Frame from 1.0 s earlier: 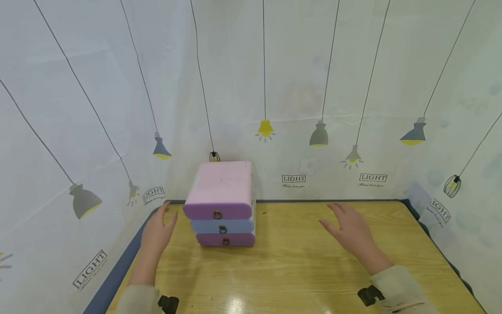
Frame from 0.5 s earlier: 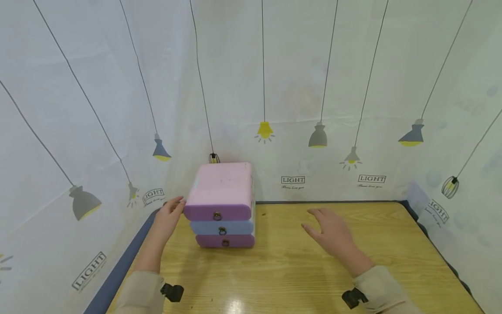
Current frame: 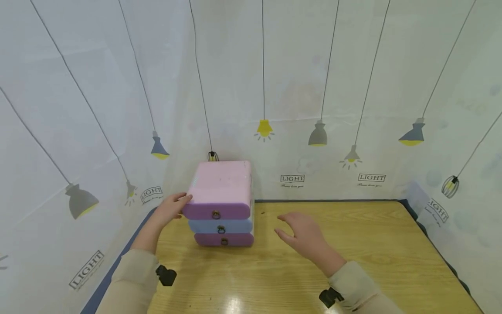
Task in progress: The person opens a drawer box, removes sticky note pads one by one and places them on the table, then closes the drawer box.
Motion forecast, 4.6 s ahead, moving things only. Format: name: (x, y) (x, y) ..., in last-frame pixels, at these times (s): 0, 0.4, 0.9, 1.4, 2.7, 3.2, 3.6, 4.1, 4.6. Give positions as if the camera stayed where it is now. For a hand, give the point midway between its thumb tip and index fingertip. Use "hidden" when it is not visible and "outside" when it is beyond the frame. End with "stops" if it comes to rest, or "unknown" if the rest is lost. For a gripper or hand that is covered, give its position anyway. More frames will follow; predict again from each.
purple plastic drawer: (216, 211) (216, 211) (216, 211) (216, 211) (214, 221) (213, 225) (213, 229) stops
right hand: (276, 221) (252, 229) (228, 229) (219, 224) (220, 235) (219, 241) (218, 248) (218, 254) (218, 255)

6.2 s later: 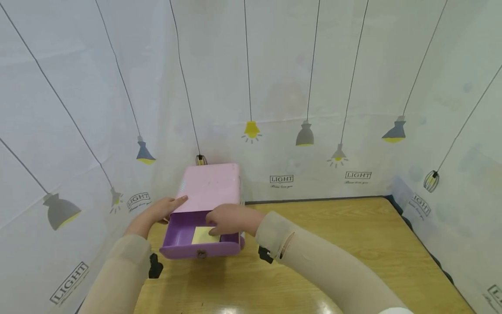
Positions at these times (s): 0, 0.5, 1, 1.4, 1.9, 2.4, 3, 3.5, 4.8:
yellow sticky note pad: (206, 235) (206, 235) (204, 235) (202, 235) (205, 232) (215, 224) (244, 213) (262, 215) (275, 235)
right hand: (212, 227) (212, 231) (211, 231) (213, 228) (215, 224) (223, 211) (249, 199) (267, 203) (277, 221)

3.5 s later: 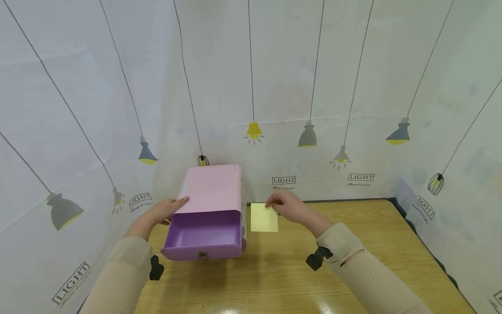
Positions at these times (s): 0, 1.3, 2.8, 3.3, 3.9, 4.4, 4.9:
yellow sticky note pad: (264, 217) (277, 237) (275, 235) (278, 232) stops
right hand: (269, 204) (279, 222) (278, 234) (274, 230) (261, 231) (250, 236) (240, 243)

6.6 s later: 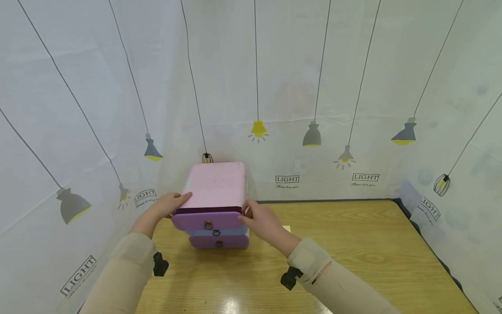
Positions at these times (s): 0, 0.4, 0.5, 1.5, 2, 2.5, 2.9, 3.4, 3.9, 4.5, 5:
blue plastic drawer: (216, 233) (216, 233) (216, 233) (216, 233) (216, 233) (216, 233) (216, 233) (214, 228) (214, 233) (213, 241) (211, 245)
right hand: (241, 213) (242, 208) (242, 208) (236, 220) (223, 241) (221, 242) (221, 239) (221, 237) (221, 245) (220, 256) (218, 265)

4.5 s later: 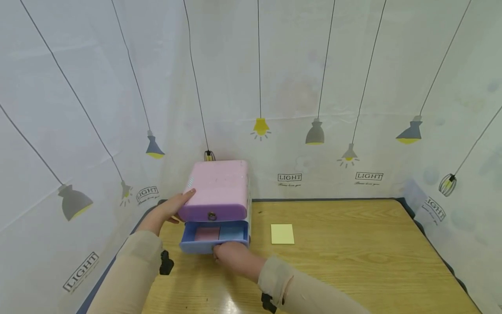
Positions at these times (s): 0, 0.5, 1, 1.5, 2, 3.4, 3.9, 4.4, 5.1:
blue plastic drawer: (214, 239) (213, 244) (212, 248) stops
blue sticky note pad: (231, 234) (231, 234) (231, 234) (231, 234) (231, 234) (231, 234) (231, 234) (231, 234) (222, 255)
right hand: (221, 254) (219, 263) (217, 272) (219, 275) (217, 282) (233, 243) (237, 246) (235, 246) (232, 243)

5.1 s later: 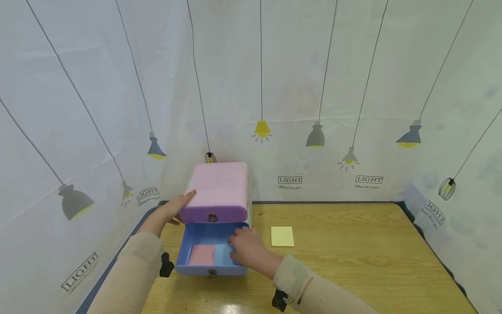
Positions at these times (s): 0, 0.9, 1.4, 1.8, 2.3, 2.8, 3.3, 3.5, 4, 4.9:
blue sticky note pad: (224, 255) (224, 256) (232, 246) (251, 241) (276, 234) (289, 231) (301, 237) stops
right hand: (232, 244) (229, 245) (237, 232) (256, 227) (278, 225) (289, 229) (300, 234) (304, 233) stops

